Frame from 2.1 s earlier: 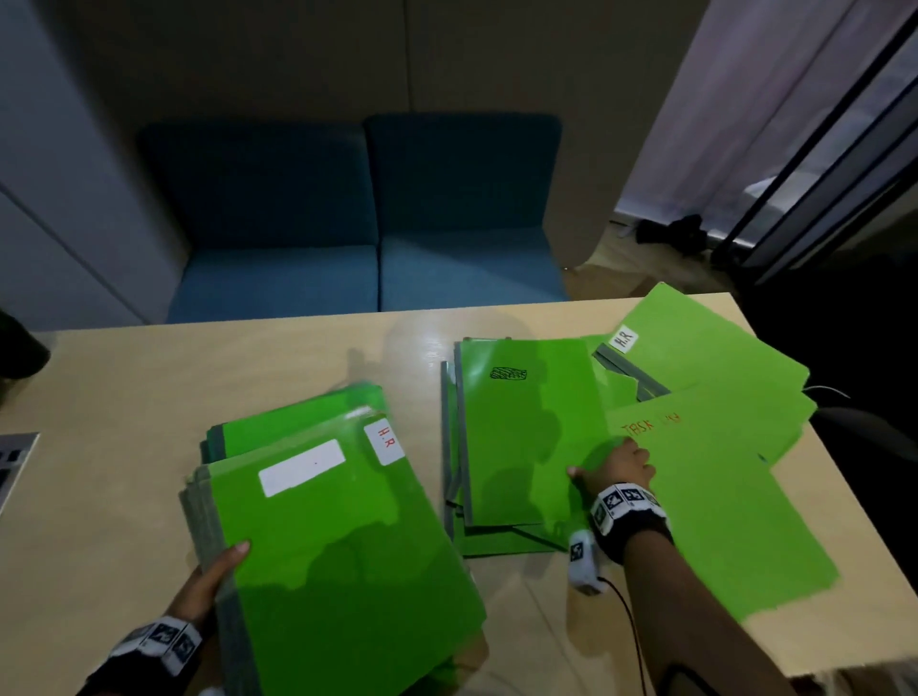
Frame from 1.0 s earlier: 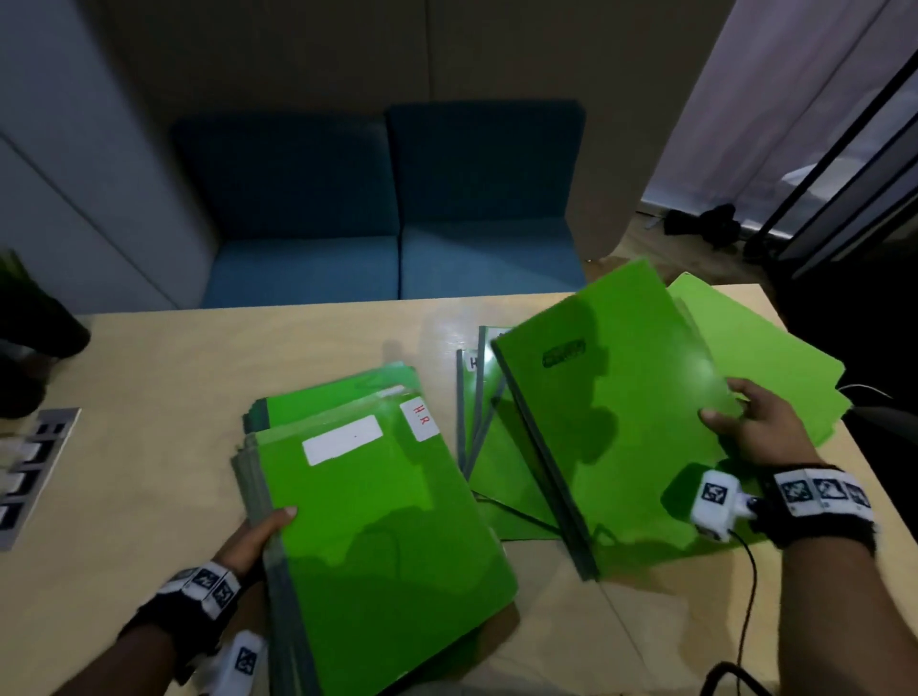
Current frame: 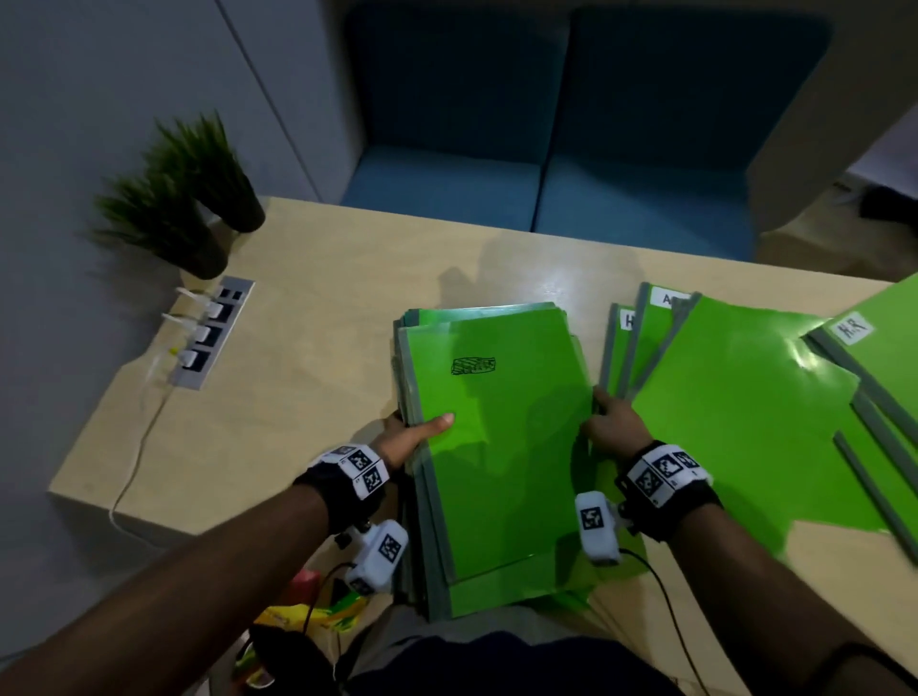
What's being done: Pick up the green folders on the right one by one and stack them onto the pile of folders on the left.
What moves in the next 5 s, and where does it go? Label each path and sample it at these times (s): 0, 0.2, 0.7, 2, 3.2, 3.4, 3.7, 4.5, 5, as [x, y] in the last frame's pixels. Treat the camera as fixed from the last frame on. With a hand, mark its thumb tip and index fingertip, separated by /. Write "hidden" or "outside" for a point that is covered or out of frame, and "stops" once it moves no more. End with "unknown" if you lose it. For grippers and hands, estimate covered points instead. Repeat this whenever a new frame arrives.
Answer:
green folders with black scribble: [502, 445] [496, 446] [508, 448] [503, 449] [505, 442] [506, 443] [466, 450] hidden hidden
bunch of plain green folders: [746, 409] [746, 409] [748, 402] [834, 426] [764, 411] [808, 333] [633, 440] [506, 445] [512, 435]
left hand: [448, 411]/[407, 417] [451, 415]/[420, 413] [457, 416]/[430, 408] [468, 420]/[412, 404] [452, 424]/[425, 417] [450, 420]/[418, 411] [431, 413]/[402, 416] [446, 425]/[404, 413] [440, 409]/[403, 403]
right hand: [587, 426]/[591, 395] [600, 420]/[590, 401] [717, 433]/[830, 443] [848, 427]/[908, 421] [783, 364]/[808, 360] [847, 300]/[850, 296] [674, 383]/[693, 375] [519, 351]/[518, 309] [577, 325]/[576, 321]

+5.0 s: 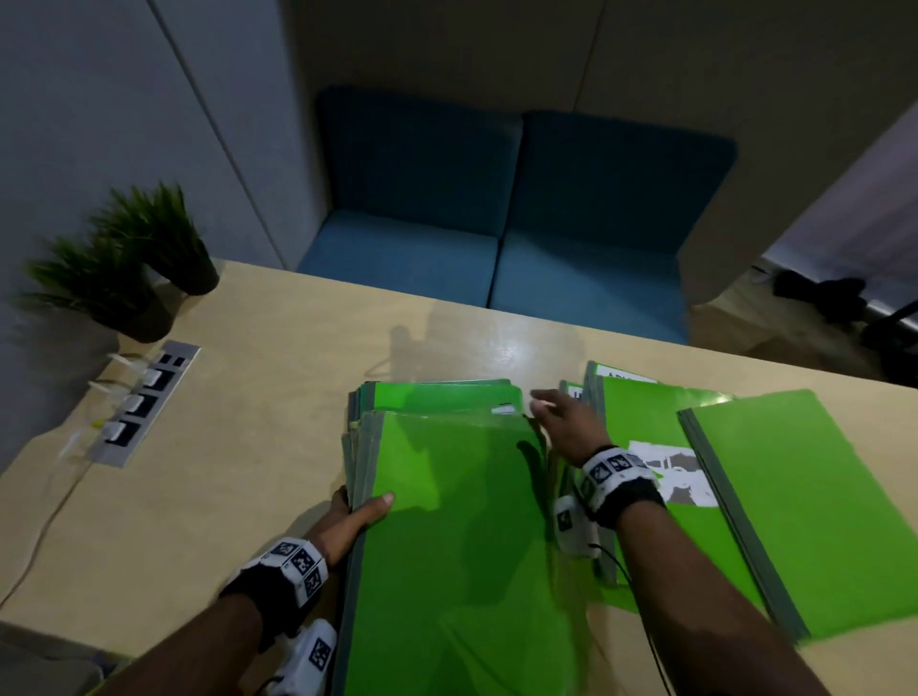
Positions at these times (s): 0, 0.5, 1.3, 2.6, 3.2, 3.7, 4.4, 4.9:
thick stack of green folders: [452, 545] [455, 549] [462, 551] [454, 543] [458, 547] [470, 528] [465, 530] [471, 544]
light green folders with grey spines: [806, 505] [807, 499] [604, 475] [470, 519] [460, 548] [473, 540] [465, 540] [465, 546]
green folders with torn white label: [671, 481] [671, 481] [671, 481] [671, 481] [671, 481] [671, 481] [689, 489] [662, 501]
left hand: [392, 494]/[354, 480] [388, 495]/[358, 483] [391, 500]/[360, 482] [382, 494]/[357, 480] [398, 515]/[355, 496] [403, 521]/[354, 490] [402, 525]/[354, 477] [409, 527]/[365, 484]
right hand: [531, 404]/[531, 398] [737, 514]/[737, 474] [586, 460]/[599, 423] [566, 517]/[581, 479] [525, 476]/[546, 489] [491, 422]/[504, 394] [576, 419]/[578, 401] [674, 523]/[747, 532]

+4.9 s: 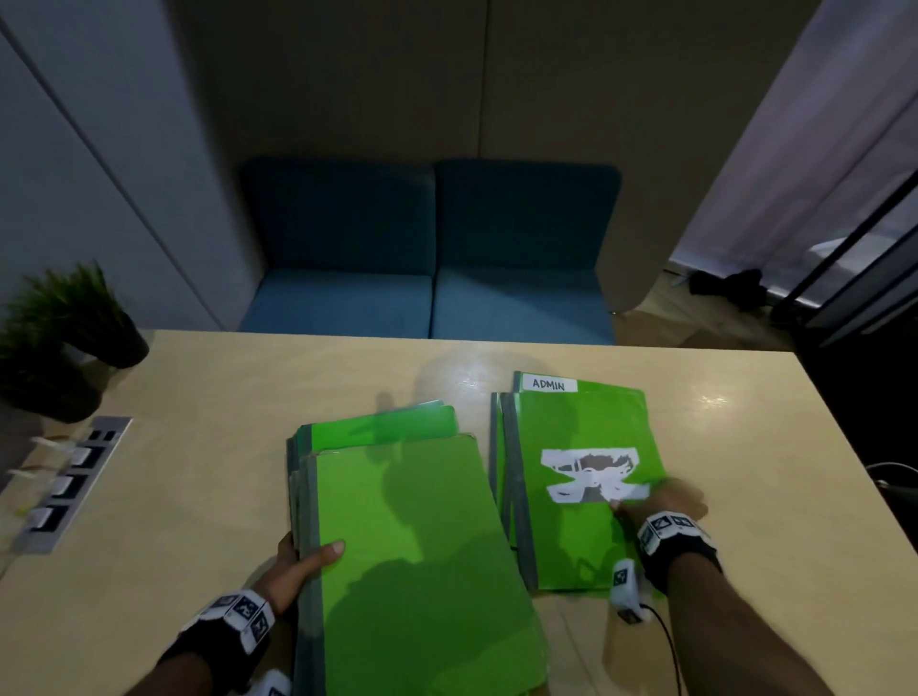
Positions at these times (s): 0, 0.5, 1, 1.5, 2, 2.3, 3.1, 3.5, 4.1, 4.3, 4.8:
green folders with torn white label: [588, 485] [576, 489] [572, 462] [570, 407] [595, 478] [593, 468] [541, 382] [584, 332] [451, 523] [452, 522] [417, 562]
left hand: [346, 549]/[309, 524] [345, 549]/[308, 524] [343, 546]/[303, 526] [346, 545]/[305, 524] [341, 551]/[312, 524] [344, 548]/[302, 525] [341, 548]/[300, 527] [343, 545]/[299, 528] [339, 540]/[299, 528] [325, 546]/[303, 525] [319, 547]/[298, 528]
right hand: [607, 506]/[670, 501] [612, 490]/[647, 485] [633, 445]/[646, 431] [641, 395]/[650, 375] [618, 494]/[669, 499] [642, 457]/[651, 479] [602, 393]/[597, 393] [650, 340]/[646, 334] [514, 502]/[514, 496] [516, 493]/[524, 463] [484, 493]/[482, 493]

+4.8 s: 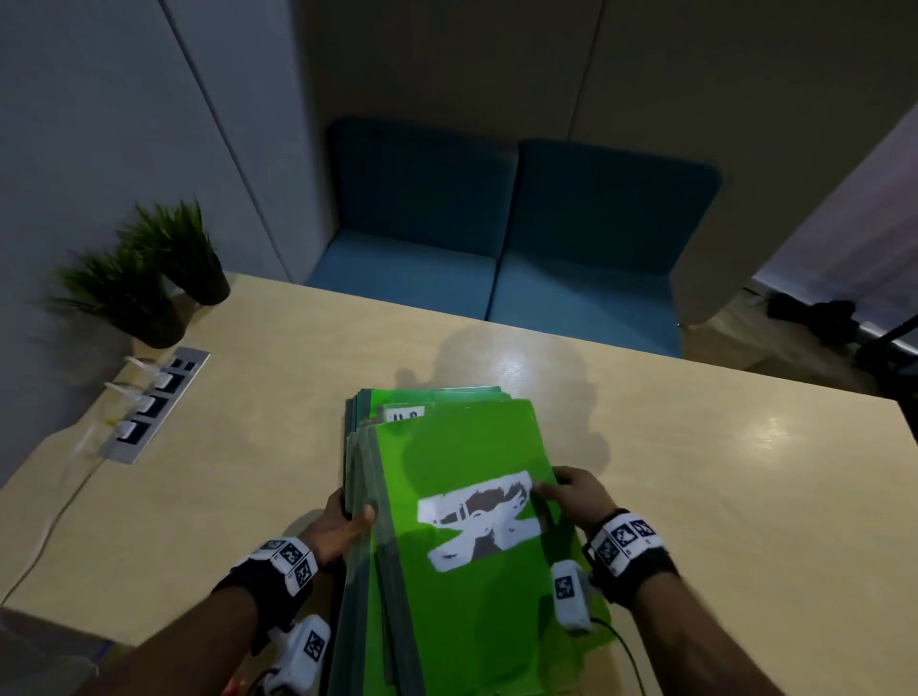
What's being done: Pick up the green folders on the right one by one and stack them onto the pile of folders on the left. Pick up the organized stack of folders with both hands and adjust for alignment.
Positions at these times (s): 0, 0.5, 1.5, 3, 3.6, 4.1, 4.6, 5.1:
thick stack of green folders: [459, 545] [467, 544] [483, 383] [490, 428] [491, 423] [491, 419] [491, 425] [498, 436]
green folders with torn white label: [476, 545] [474, 551] [496, 439] [502, 512] stops
left hand: [377, 509]/[348, 485] [380, 497]/[352, 492] [416, 437]/[376, 381] [391, 419]/[358, 362] [387, 401]/[354, 343] [391, 394]/[350, 341] [379, 383]/[376, 337] [434, 467]/[373, 388]
right hand: [535, 487]/[532, 487] [510, 437]/[511, 459] [574, 337]/[594, 317] [633, 362]/[592, 349] [695, 287]/[583, 327] [640, 297]/[587, 308] [618, 358]/[594, 346] [599, 415]/[584, 380]

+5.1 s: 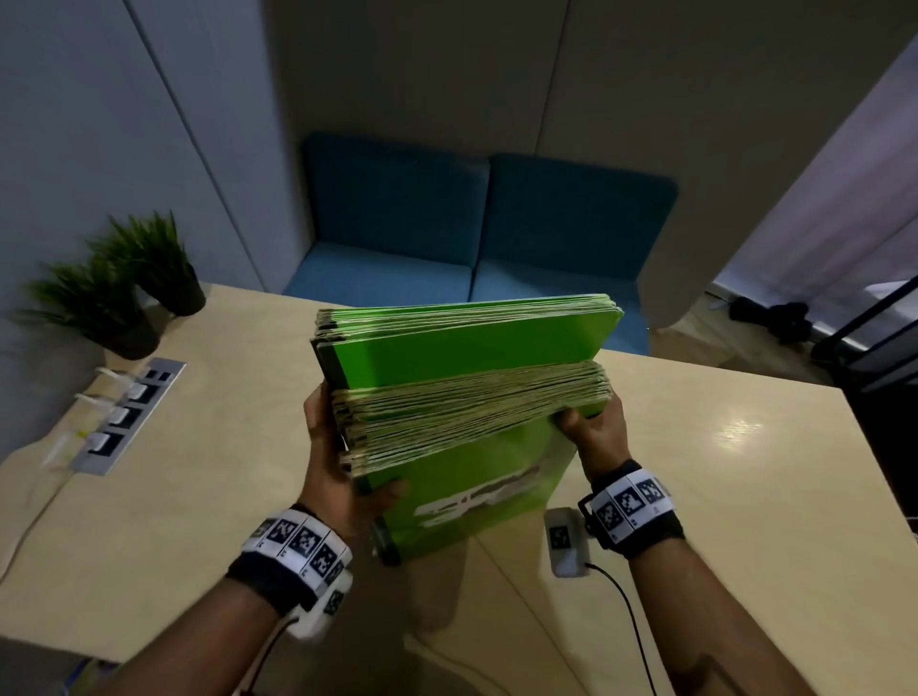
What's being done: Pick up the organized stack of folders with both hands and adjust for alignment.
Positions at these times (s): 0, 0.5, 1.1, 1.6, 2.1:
thick stack of green folders: [470, 423] [473, 415] [338, 468] [201, 502] [194, 498]
green folders with torn white label: [476, 491] [477, 488] [344, 476] [202, 508] [189, 506]
left hand: [409, 452]/[351, 384] [412, 497]/[373, 426] [274, 422]/[261, 452] [165, 448]/[159, 453] [141, 443]/[103, 409]
right hand: [562, 399]/[551, 371] [570, 398]/[552, 367] [399, 386]/[407, 443] [278, 417]/[286, 484] [267, 430]/[328, 447]

